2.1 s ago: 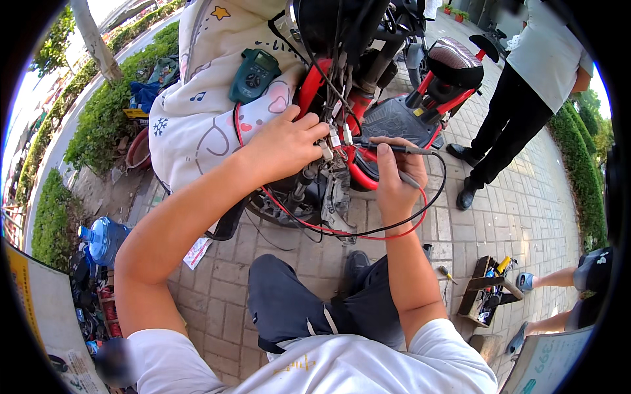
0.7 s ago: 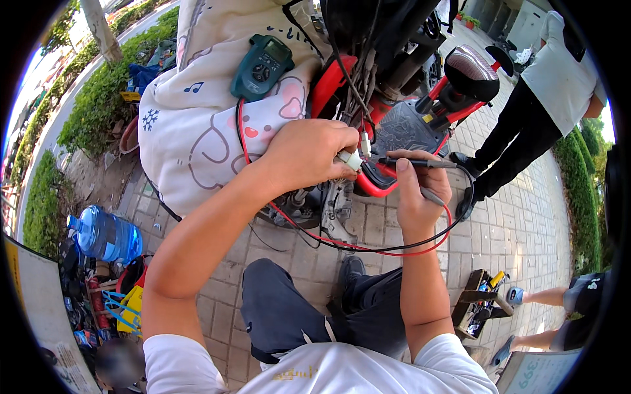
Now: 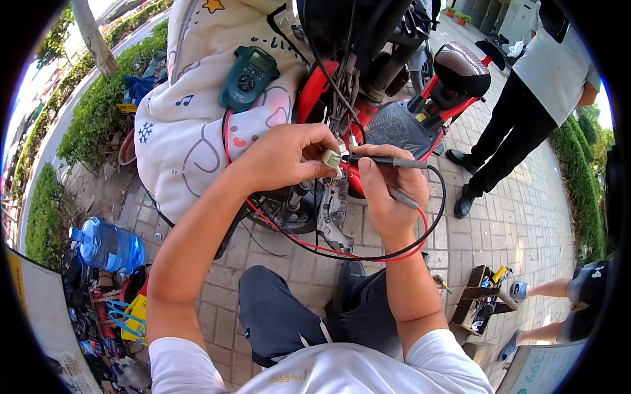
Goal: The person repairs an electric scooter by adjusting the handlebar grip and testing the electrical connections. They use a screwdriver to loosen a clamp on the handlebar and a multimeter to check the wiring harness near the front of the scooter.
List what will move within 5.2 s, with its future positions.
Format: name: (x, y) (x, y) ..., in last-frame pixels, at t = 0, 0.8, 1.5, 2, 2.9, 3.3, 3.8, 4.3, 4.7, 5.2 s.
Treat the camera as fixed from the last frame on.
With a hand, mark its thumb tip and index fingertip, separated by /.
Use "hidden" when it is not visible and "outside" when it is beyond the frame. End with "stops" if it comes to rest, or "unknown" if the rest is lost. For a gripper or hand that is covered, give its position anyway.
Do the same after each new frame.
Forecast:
red and black multimeter test probes: (386, 171) (377, 169) (374, 168) (373, 167) (373, 167) (375, 172) (372, 171) (368, 166) (368, 164) (377, 164)
right hand: (362, 167)/(372, 148) (354, 161)/(361, 150) (349, 162)/(357, 150) (350, 162)/(358, 151) (349, 160)/(357, 151) (349, 165)/(358, 155) (348, 164)/(359, 150) (346, 163)/(355, 149) (348, 158)/(357, 147) (355, 158)/(362, 149)

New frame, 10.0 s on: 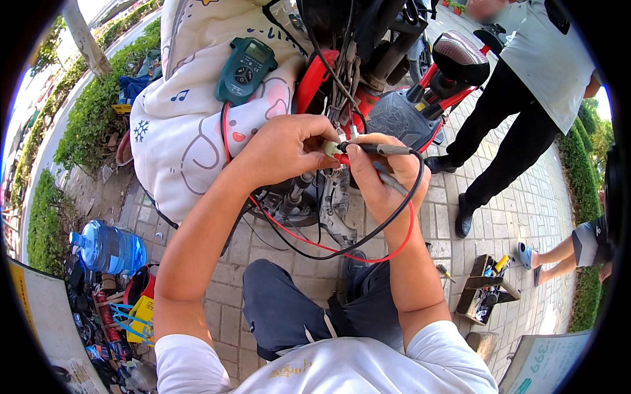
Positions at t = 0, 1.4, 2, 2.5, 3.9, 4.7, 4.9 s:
red and black multimeter test probes: (377, 161) (357, 159) (357, 154) (367, 150) (368, 207) (408, 185) (466, 149)
white plastic wiring connector: (331, 149) (319, 143) (326, 140) (330, 142) (297, 122) (279, 127) (289, 125)
left hand: (332, 163)/(331, 146) (321, 156)/(320, 142) (331, 155)/(325, 140) (332, 156)/(328, 142) (294, 107)/(296, 118) (276, 108)/(281, 124) (286, 108)/(290, 123)
right hand: (352, 153)/(363, 144) (338, 145)/(349, 134) (348, 141)/(353, 135) (351, 143)/(360, 142) (361, 205)/(360, 199) (403, 175)/(400, 172) (454, 129)/(462, 110)

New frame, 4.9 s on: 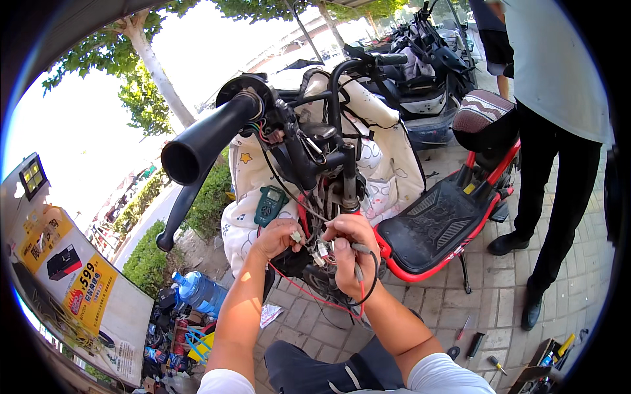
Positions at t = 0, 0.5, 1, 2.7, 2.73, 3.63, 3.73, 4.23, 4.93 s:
red and black multimeter test probes: (352, 252) (332, 158) (352, 152) hidden hidden (278, 205) (276, 202) (278, 210) (279, 203)
white plastic wiring connector: (297, 236) (309, 234) (311, 238) (314, 245) (315, 246) hidden hidden hidden hidden
left hand: (293, 227)/(300, 235) (309, 225)/(311, 232) (312, 231)/(314, 237) (315, 242)/(316, 247) (315, 242)/(315, 248) unknown
right hand: (338, 239)/(337, 225) (275, 134)/(317, 98) (290, 121)/(329, 95) (302, 170)/(345, 133) (300, 175)/(347, 139) (250, 223)/(281, 184) (253, 221)/(278, 183) (260, 230)/(275, 190) (255, 217)/(258, 184)

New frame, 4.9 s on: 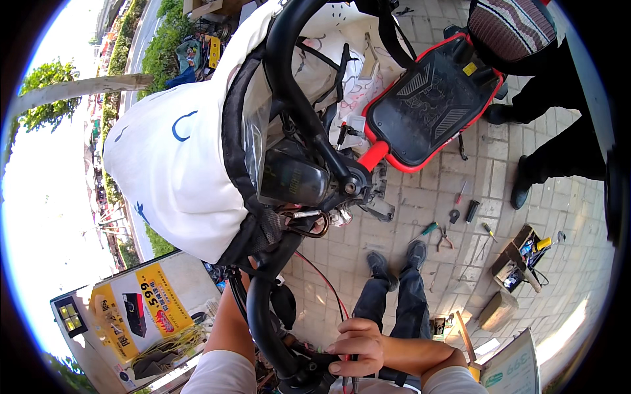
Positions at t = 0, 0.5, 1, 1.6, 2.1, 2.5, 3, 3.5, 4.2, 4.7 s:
red and black multimeter test probes: (349, 372) (347, 369) hidden hidden (371, 351) (373, 351) (370, 318) (367, 295) (350, 246) (336, 235)
white plastic wiring connector: hidden hidden hidden (334, 214) (328, 211) (327, 212) (324, 217) (321, 214) (312, 219) (317, 221)
right hand: (331, 363)/(328, 366) (331, 357)/(328, 359) (356, 328)/(373, 328) (361, 321)/(398, 315) (335, 358)/(350, 346) (330, 351)/(350, 353) (327, 348)/(353, 366) (371, 315)/(361, 289) (344, 247)/(342, 231) (328, 237)/(326, 222)

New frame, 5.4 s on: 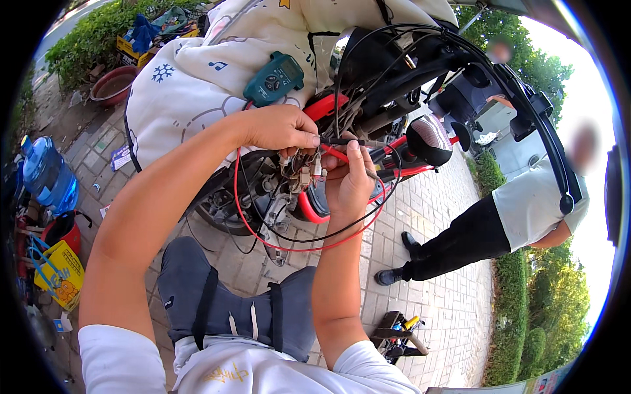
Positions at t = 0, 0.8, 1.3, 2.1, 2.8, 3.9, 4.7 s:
red and black multimeter test probes: (347, 155) (350, 179) (340, 190) (313, 168) (332, 166) (376, 188) (482, 181)
white plastic wiring connector: (307, 142) (306, 132) (307, 131) (301, 132) (308, 135) (290, 132) (282, 130)
left hand: (319, 144)/(304, 155) (317, 118)/(313, 131) (317, 116)/(313, 131) (299, 133)/(313, 115) (303, 137)/(310, 121) (287, 128)/(296, 112) (278, 128)/(290, 114)
right hand: (356, 143)/(347, 135) (356, 174)/(352, 166) (339, 184)/(335, 174) (309, 159)/(303, 148) (314, 155)/(304, 156) (380, 166)/(369, 160) (487, 174)/(485, 163)

